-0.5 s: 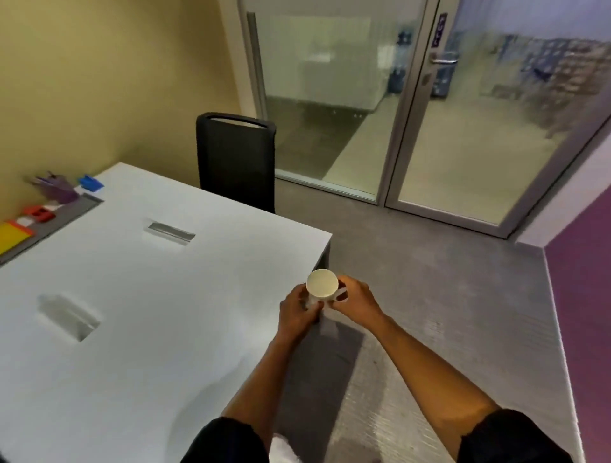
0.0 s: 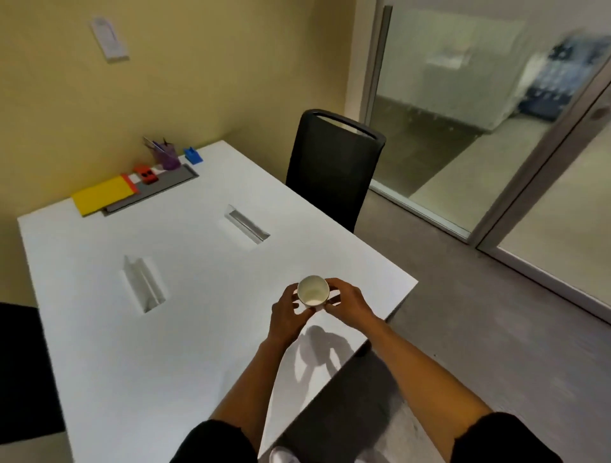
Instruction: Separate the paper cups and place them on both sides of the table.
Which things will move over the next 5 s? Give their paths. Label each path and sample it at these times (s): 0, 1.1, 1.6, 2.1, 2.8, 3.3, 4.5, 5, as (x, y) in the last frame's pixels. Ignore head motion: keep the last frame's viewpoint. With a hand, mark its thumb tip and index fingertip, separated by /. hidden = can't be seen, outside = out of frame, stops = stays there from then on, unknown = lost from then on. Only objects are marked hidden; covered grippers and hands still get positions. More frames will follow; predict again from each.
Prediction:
white paper cup: (313, 290) (251, 313) (252, 315) (261, 280) (275, 298) (273, 298) (278, 240) (278, 242)
white paper cup: (313, 294) (251, 314) (253, 316) stops
left hand: (320, 307)/(303, 287) (269, 314)/(237, 313) (269, 315)/(246, 310) (266, 313)/(240, 312) (218, 325)/(204, 320) (227, 292)/(207, 292) (252, 253)/(229, 248) (245, 261)/(220, 255)
right hand: (323, 308)/(324, 284) (253, 304)/(249, 297) (257, 297)/(252, 298) (262, 268)/(262, 266) (290, 281)/(286, 276) (273, 311)/(269, 290) (273, 248)/(278, 236) (282, 265)/(295, 240)

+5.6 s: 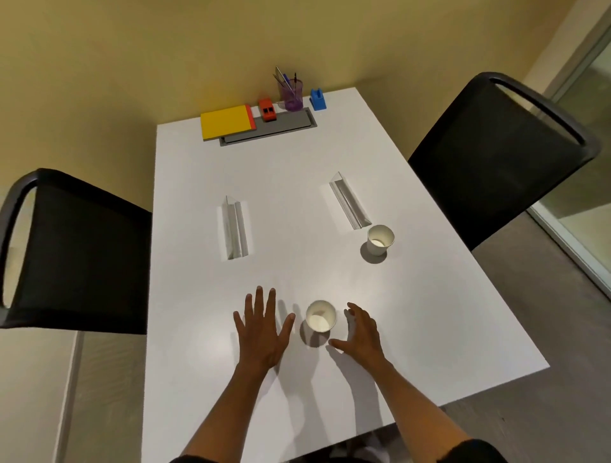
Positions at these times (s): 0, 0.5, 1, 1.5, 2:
white paper cup: (320, 318) (318, 319) (276, 301) (241, 282) (237, 277)
left hand: (290, 316)/(270, 289) (247, 345)/(231, 315) (221, 335)/(201, 308) (205, 324)/(182, 298) (196, 326)/(170, 301)
right hand: (329, 343)/(348, 306) (300, 339)/(326, 319) (259, 318)/(282, 301) (225, 297)/(248, 280) (224, 297)/(248, 269)

